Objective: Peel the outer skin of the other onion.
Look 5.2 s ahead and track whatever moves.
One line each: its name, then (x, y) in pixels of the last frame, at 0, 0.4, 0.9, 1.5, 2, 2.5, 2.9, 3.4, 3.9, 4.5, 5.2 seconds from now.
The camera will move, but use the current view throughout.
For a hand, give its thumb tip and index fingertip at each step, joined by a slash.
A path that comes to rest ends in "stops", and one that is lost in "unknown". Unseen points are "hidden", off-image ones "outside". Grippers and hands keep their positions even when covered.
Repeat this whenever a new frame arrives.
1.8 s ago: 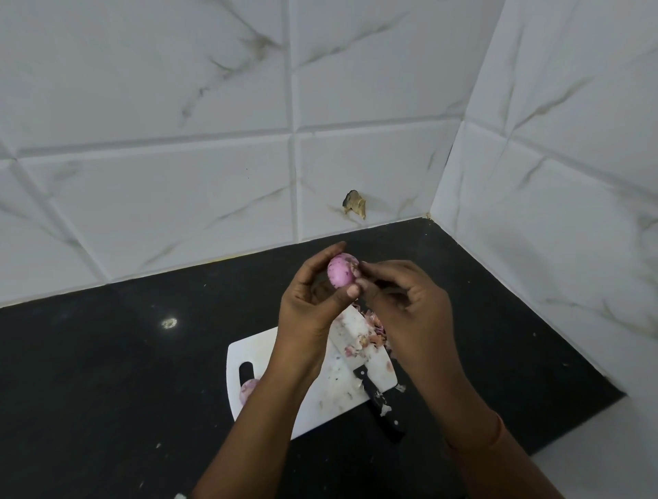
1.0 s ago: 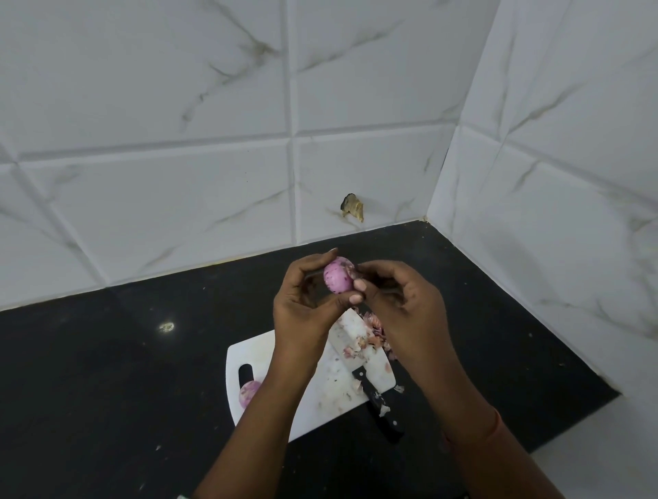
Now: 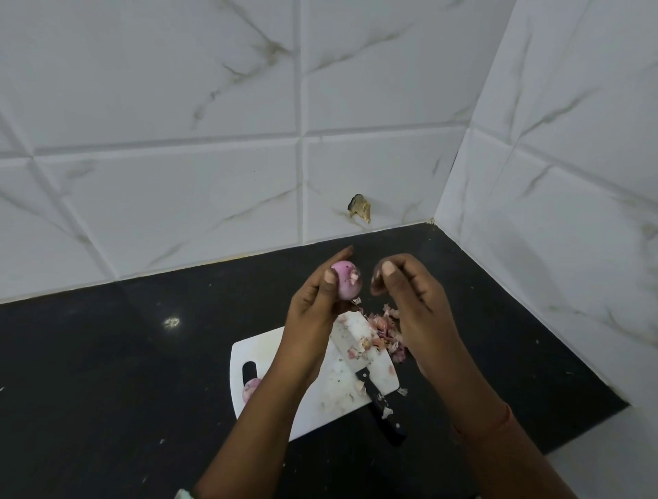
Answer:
small purple onion: (345, 280) (345, 291) (353, 289) (341, 281) (339, 294) (348, 292) (344, 285) (337, 312) (335, 309) (357, 288) (361, 290)
left hand: (335, 267)/(348, 253) (338, 263)/(367, 285) (339, 277)/(360, 266) (328, 270)/(349, 266) (340, 278)/(349, 282) (338, 283)/(354, 272) (326, 273)/(353, 267) (319, 264)/(331, 293) (314, 270)/(325, 290) (329, 269)/(341, 283) (349, 276)/(367, 264)
right hand: (382, 268)/(369, 274) (362, 281)/(355, 277) (372, 270)/(368, 266) (350, 282)/(352, 266) (354, 286)/(355, 281) (369, 282)/(372, 282) (386, 269)/(374, 282) (370, 283)/(359, 278) (330, 323)/(335, 293) (353, 308)/(366, 277) (396, 277)/(384, 273)

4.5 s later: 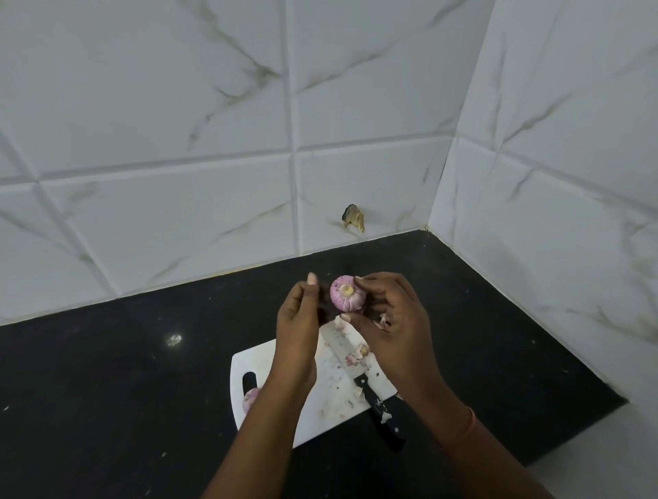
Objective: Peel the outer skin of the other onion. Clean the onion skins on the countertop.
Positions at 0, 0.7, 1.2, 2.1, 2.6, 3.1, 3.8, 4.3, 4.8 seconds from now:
small purple onion: (347, 293) (350, 295) (346, 294) (351, 296) (355, 296) (350, 290) (321, 313) (292, 336) (269, 355)
left hand: (321, 276)/(333, 290) (339, 281)/(356, 269) (327, 287)/(339, 266) (339, 282)/(362, 281) (340, 283)/(362, 286) (336, 289)/(349, 275) (332, 313)/(329, 298) (292, 321)/(295, 336) (279, 354)/(268, 343)
right hand: (345, 313)/(356, 282) (384, 281)/(373, 277) (354, 296)/(357, 281) (362, 287)/(355, 278) (374, 288)/(372, 279) (356, 283)/(356, 279) (384, 298)/(376, 290) (379, 325)/(383, 331) (369, 372)/(369, 352)

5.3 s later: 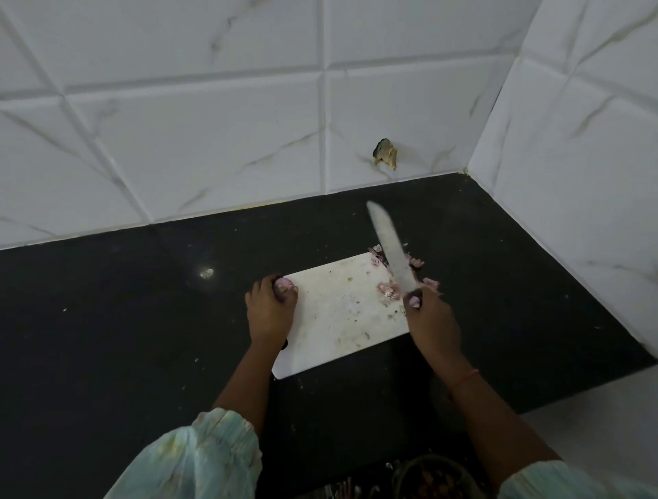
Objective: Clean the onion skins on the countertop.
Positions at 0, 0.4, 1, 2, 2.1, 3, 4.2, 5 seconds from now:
black-handled kitchen knife: (410, 291) (416, 290) (418, 285) (332, 332) (338, 330) (437, 305) (306, 308) (306, 308)
large handful of onion skins: (401, 282) (401, 282) (401, 282) (401, 282) (401, 282) (444, 279) (443, 285) (443, 285)
left hand: (292, 288)/(278, 276) (293, 288)/(278, 276) (292, 286)/(276, 274) (286, 282)/(271, 270) (287, 283)/(273, 270) (289, 284)/(275, 272) (305, 286)/(297, 268) (305, 287)/(297, 273)
right hand: (409, 293)/(411, 292) (396, 292)/(408, 289) (405, 292)/(408, 293) (329, 328)/(339, 330) (335, 328)/(345, 329) (431, 305)/(438, 310) (329, 295)/(327, 269) (338, 299)/(347, 272)

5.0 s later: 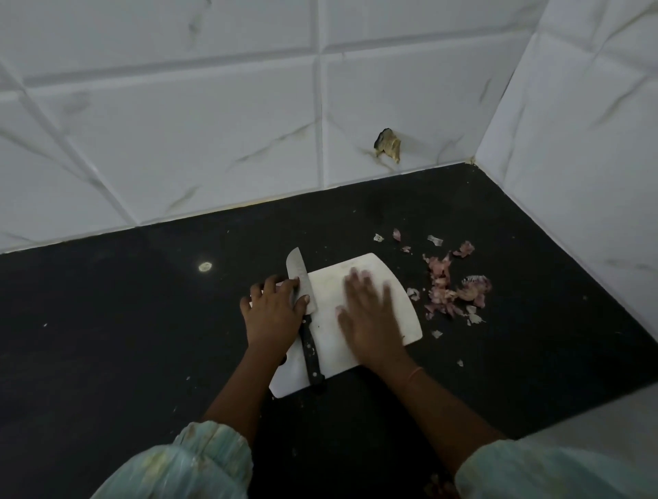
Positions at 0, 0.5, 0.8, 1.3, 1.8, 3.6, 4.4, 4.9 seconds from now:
large handful of onion skins: (452, 289) (452, 289) (452, 289) (450, 283) (454, 290) outside outside hidden
left hand: (303, 295)/(294, 279) (303, 295)/(294, 279) (302, 293)/(294, 276) (440, 291)/(445, 257) (443, 284)/(450, 278) outside (651, 377)/outside (398, 265)/(376, 244)
right hand: (339, 308)/(348, 277) (344, 335)/(363, 294) (459, 306)/(493, 282) (443, 297)/(468, 265) (459, 294)/(452, 276) outside outside (429, 323)/(463, 292)

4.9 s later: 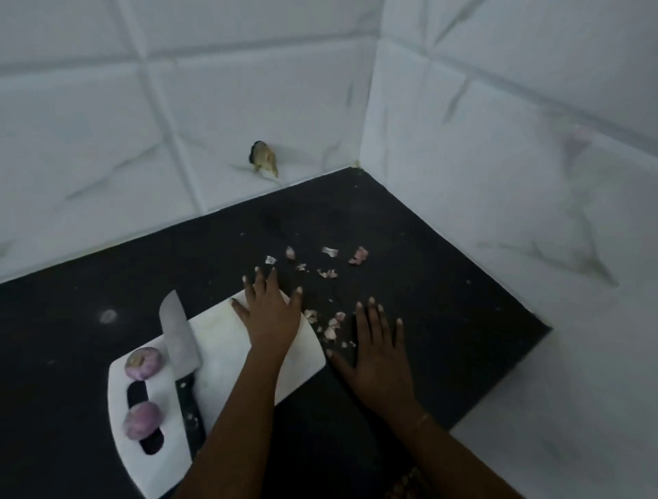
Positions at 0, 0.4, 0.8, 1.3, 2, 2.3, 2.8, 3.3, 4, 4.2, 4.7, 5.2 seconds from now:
small bunch of onion skin scraps: (329, 293) (329, 293) (289, 262) (319, 292) (325, 290) (328, 291) (338, 292) (332, 307) (499, 382) (549, 475) outside outside
left hand: (295, 287)/(270, 268) (293, 295)/(264, 268) (276, 294)/(252, 263) (270, 299)/(258, 266) (275, 298)/(269, 269) (278, 252)/(272, 228) (328, 301)/(326, 271) (326, 311)/(340, 306) (485, 390)/(484, 376) (534, 483)/(539, 470) unknown
right hand: (332, 347)/(363, 304) (344, 261)/(367, 243) (296, 244)/(290, 226) (320, 320)/(320, 280) (315, 299)/(336, 254) (354, 292)/(370, 268) (355, 305)/(355, 272) (342, 319)/(339, 318) (501, 399)/(497, 384) (549, 498)/(549, 484) unknown

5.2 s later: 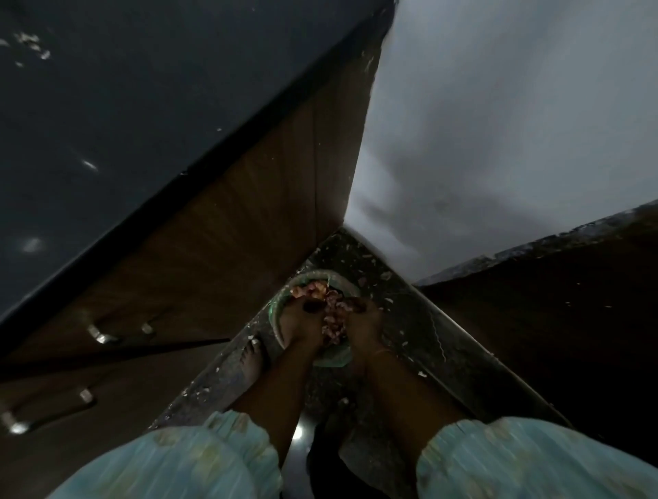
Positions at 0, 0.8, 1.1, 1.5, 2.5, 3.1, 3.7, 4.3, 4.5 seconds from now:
pinch of tiny onion skin flakes: (31, 44) (31, 44) (31, 44) (31, 44) outside outside outside outside outside
left hand: (324, 303)/(317, 302) (343, 111)/(382, 118) outside outside outside outside outside outside outside
right hand: (343, 312)/(346, 305) (462, 125)/(413, 126) outside outside outside outside outside outside outside

